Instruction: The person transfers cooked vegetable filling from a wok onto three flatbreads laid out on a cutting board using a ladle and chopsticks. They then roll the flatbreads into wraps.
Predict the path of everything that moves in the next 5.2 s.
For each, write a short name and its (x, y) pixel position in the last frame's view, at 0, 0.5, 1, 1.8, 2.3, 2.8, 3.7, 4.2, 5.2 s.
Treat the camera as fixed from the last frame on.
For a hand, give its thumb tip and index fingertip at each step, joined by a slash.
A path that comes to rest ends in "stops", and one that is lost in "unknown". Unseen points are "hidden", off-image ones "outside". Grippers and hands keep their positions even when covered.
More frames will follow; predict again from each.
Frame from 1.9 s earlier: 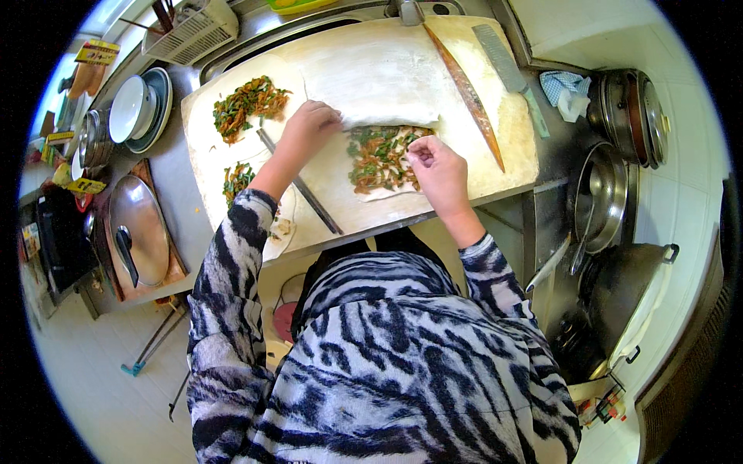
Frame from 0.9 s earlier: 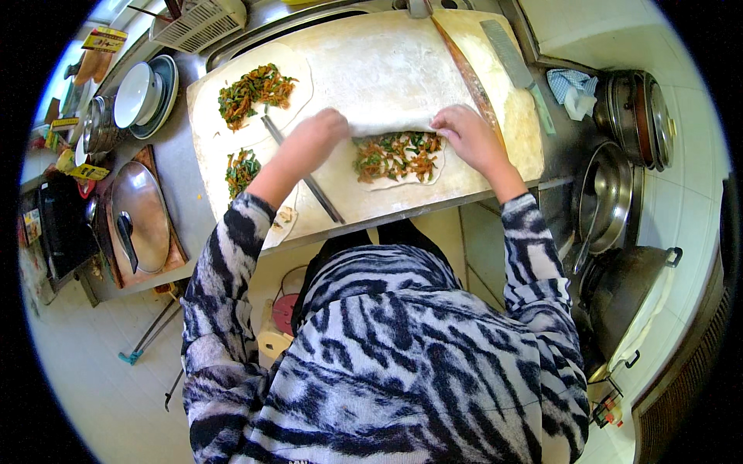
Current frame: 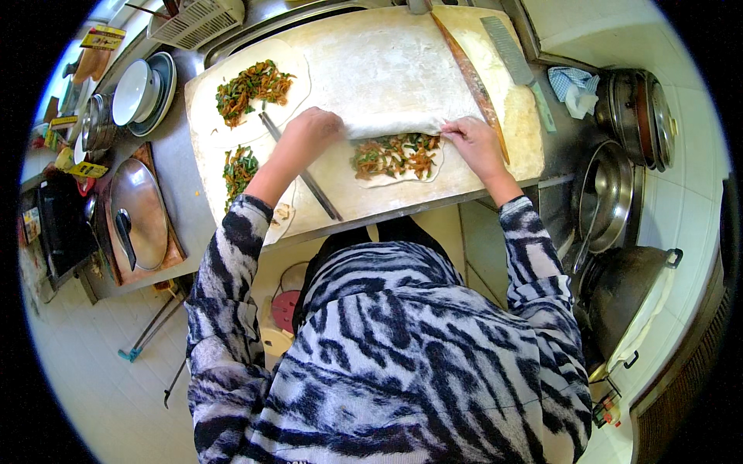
left hand: (340, 135)/(337, 127) (341, 133)/(335, 131) (337, 134)/(336, 128) (363, 151)/(365, 146) (353, 163)/(349, 158) (352, 131)/(345, 122) (344, 148)/(340, 138) (353, 188)/(354, 178) (356, 181)/(350, 175)
right hand: (445, 135)/(449, 130) (449, 126)/(450, 122) (450, 123)/(449, 119) (405, 163)/(401, 158) (399, 160)/(388, 153) (421, 119)/(424, 111) (443, 140)/(442, 128) (449, 179)/(446, 173) (369, 184)/(372, 178)

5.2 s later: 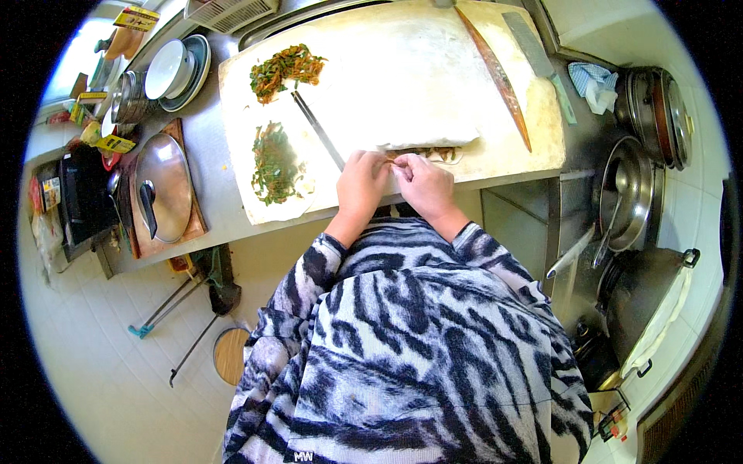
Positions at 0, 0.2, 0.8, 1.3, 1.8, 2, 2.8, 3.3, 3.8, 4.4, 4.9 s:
left hand: (385, 165)/(379, 159) (388, 165)/(381, 159) (384, 169)/(378, 165) (391, 155)/(391, 154) (392, 156)/(397, 159) (397, 163)/(394, 165) (392, 144)/(385, 127) (393, 145)/(384, 123) (397, 182)/(385, 182) (398, 170)/(399, 180) (397, 169)/(398, 174)
right hand: (398, 169)/(401, 163) (397, 168)/(402, 163) (433, 161)/(437, 160) (486, 132)/(487, 127) (477, 132)/(476, 127) (473, 135)/(471, 129) (449, 144)/(450, 129) (457, 163)/(465, 141) (469, 166)/(476, 165) (458, 172)/(461, 177) (456, 170)/(455, 174)

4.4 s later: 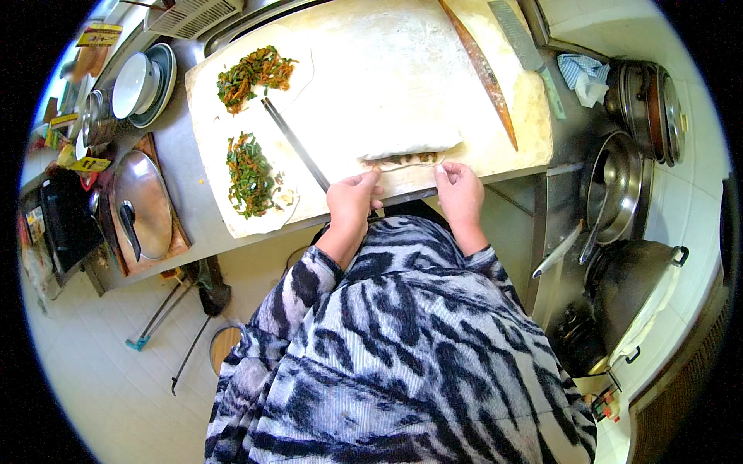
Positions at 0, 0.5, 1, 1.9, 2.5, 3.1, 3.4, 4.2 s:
left hand: (376, 170)/(379, 179) (376, 168)/(377, 173) (382, 162)/(380, 166) (388, 163)/(378, 165) (420, 178)/(422, 178) (393, 165)/(377, 171) (389, 177)/(380, 181) (378, 178)/(382, 160)
right hand: (438, 167)/(442, 171) (437, 166)/(436, 169) (423, 160)/(442, 158) (431, 165)/(441, 162) (433, 168)/(438, 163) (433, 170)/(438, 164) (437, 173)/(435, 169) (430, 166)/(432, 151)

